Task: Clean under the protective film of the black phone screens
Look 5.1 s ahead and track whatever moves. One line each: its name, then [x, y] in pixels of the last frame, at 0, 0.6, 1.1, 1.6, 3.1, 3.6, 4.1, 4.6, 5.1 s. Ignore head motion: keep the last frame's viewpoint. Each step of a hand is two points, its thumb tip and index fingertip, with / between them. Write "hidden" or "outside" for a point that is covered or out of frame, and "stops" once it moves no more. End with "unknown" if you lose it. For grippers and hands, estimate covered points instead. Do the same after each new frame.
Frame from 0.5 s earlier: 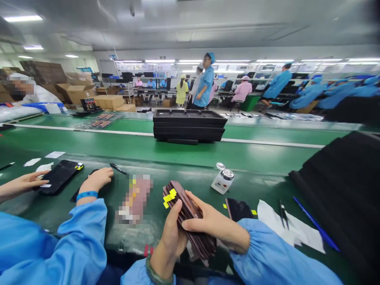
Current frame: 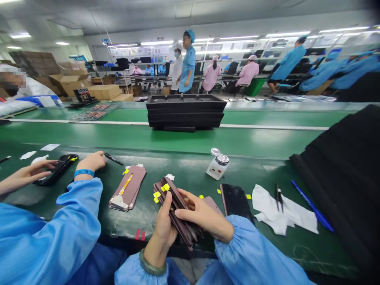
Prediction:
stack of pink-backed phone screens: [178, 212] [182, 205] [180, 207] [177, 200] [191, 173] [189, 170] [198, 180] stops
black phone screen with pink back: hidden hidden hidden hidden hidden hidden [193, 186] [190, 229] [189, 230]
left hand: [172, 191]/[184, 194] [169, 216]/[170, 204] [178, 191]/[175, 191] [178, 186]/[180, 186] [180, 180]/[182, 176] [180, 182]/[179, 178] [181, 186]/[173, 179] [182, 218]/[173, 206] [170, 211]/[172, 210]
right hand: [174, 214]/[173, 191] [188, 188]/[180, 191] [183, 203]/[178, 187] [176, 211]/[182, 183] [188, 179]/[198, 165] [188, 180]/[193, 166] [195, 183]/[192, 176] [193, 221]/[187, 215] [191, 224]/[185, 219]

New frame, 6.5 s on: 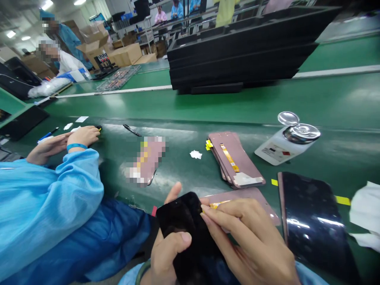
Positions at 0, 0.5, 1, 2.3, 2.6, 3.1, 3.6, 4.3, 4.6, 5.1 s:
black phone screen with pink back: [191, 241] [187, 243] [187, 239] [167, 210] [172, 214] [203, 237] [211, 231] [211, 221] [211, 216] [224, 235]
left hand: [184, 235]/[175, 191] [187, 245]/[182, 194] [188, 239]/[185, 193] [117, 126]/[120, 123] [142, 152]/[149, 148] [175, 188]/[213, 191] [183, 183]/[225, 190] [183, 182]/[221, 184] [191, 195]/[211, 187] [228, 252]/[213, 199]
right hand: [215, 219]/[206, 216] [216, 244]/[209, 251] [214, 240]/[208, 244] [153, 238]/[139, 243] [185, 206]/[171, 210] [222, 209]/[219, 218] [245, 200]/[240, 209] [241, 192]/[239, 196] [230, 193]/[228, 193] [198, 181]/[200, 192]

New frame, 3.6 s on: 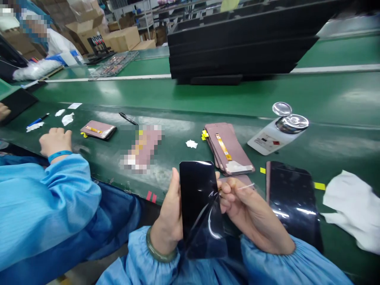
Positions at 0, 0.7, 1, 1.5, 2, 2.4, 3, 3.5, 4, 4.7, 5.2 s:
black phone screen with pink back: [201, 209] [201, 201] [203, 195] [212, 209] [191, 193] [189, 214] [182, 202] [168, 176] [147, 143] [139, 148] [139, 144]
black phone screen with pink back: [229, 147] [229, 147] [229, 147] [229, 147] [229, 147] [229, 147] [229, 147] [229, 147] [223, 142] [230, 145] [144, 164]
left hand: [177, 168]/[217, 174] [177, 167]/[212, 169] [184, 177]/[204, 171] [215, 226]/[204, 183] [198, 212]/[191, 173] [189, 195]/[200, 178] [190, 195]/[191, 197] [167, 167]/[163, 154] [155, 152]/[132, 134] [173, 152]/[155, 135] [151, 159]/[158, 154]
right hand: [234, 183]/[229, 191] [231, 175]/[228, 180] [221, 176]/[219, 176] [192, 164]/[193, 174] [204, 198]/[191, 179] [231, 182]/[220, 157] [208, 170]/[204, 180] [225, 163]/[220, 158] [217, 159]/[232, 154] [241, 147]/[240, 140] [194, 166]/[195, 153]

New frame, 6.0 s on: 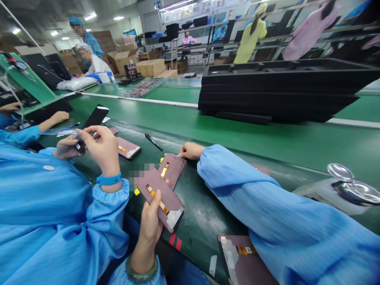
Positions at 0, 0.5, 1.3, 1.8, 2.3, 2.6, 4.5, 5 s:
black phone screen with pink back: [159, 198] [159, 200] [230, 284] outside outside outside [234, 284] outside
clear protective film with yellow tab: hidden hidden hidden hidden [225, 280] outside hidden hidden
small white sticker scrap: [179, 155] [204, 152] [226, 184] hidden hidden hidden hidden hidden
left hand: [159, 188]/[164, 182] [160, 189]/[166, 183] [216, 246]/[236, 249] [248, 272]/[258, 269] [231, 284]/[196, 218] [233, 274]/[196, 214] [180, 217]/[220, 210] [183, 218]/[229, 215]
right hand: [177, 157]/[178, 154] [205, 154]/[208, 154] [233, 189]/[231, 192] [265, 262]/[251, 240] outside/[224, 270] [270, 264]/[268, 250] unknown

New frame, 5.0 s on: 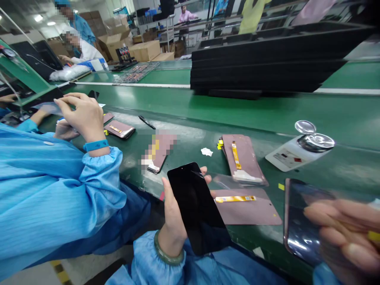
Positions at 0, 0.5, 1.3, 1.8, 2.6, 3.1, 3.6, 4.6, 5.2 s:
black phone screen with pink back: [198, 209] [202, 211] [212, 211] [215, 216] [216, 217] [216, 217] stops
clear protective film with yellow tab: hidden [325, 224] [241, 211] [224, 218] [223, 222] [221, 221] [220, 220] [218, 218] [221, 221]
left hand: [166, 176]/[203, 169] [173, 177]/[207, 172] [182, 173]/[223, 174] [188, 177]/[214, 172] [190, 182]/[212, 172] [191, 180]/[210, 171] [191, 181]/[214, 172] [192, 178]/[221, 176] [189, 179]/[205, 170]

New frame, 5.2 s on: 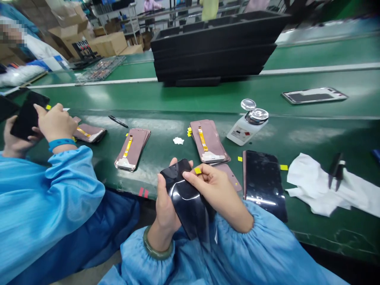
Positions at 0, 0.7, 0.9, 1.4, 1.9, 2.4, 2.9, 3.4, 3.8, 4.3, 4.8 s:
black phone screen with pink back: [187, 198] [190, 202] [190, 202] [191, 204] [190, 204] [192, 204] [191, 204] [184, 199] [181, 197] [170, 185] [164, 184]
clear protective film with yellow tab: [190, 203] [194, 205] [194, 208] [195, 209] [194, 208] [194, 208] [193, 207] [185, 201] [181, 195] [170, 185] hidden
left hand: [159, 172]/[174, 160] [167, 179]/[179, 166] [169, 179]/[177, 166] [168, 181]/[174, 167] [167, 180]/[174, 166] [166, 180]/[175, 167] [165, 183]/[175, 169] [159, 182]/[164, 168] [153, 173]/[159, 163] [135, 170]/[136, 159] [149, 179]/[165, 157]
right hand: [183, 172]/[192, 182] [191, 179]/[198, 189] [192, 183]/[198, 193] [191, 179]/[197, 188] [189, 178]/[197, 188] [190, 177]/[197, 186] [188, 178]/[195, 186] [180, 177]/[197, 182] [196, 194]/[203, 189] [202, 203]/[200, 194] [192, 206]/[181, 195]

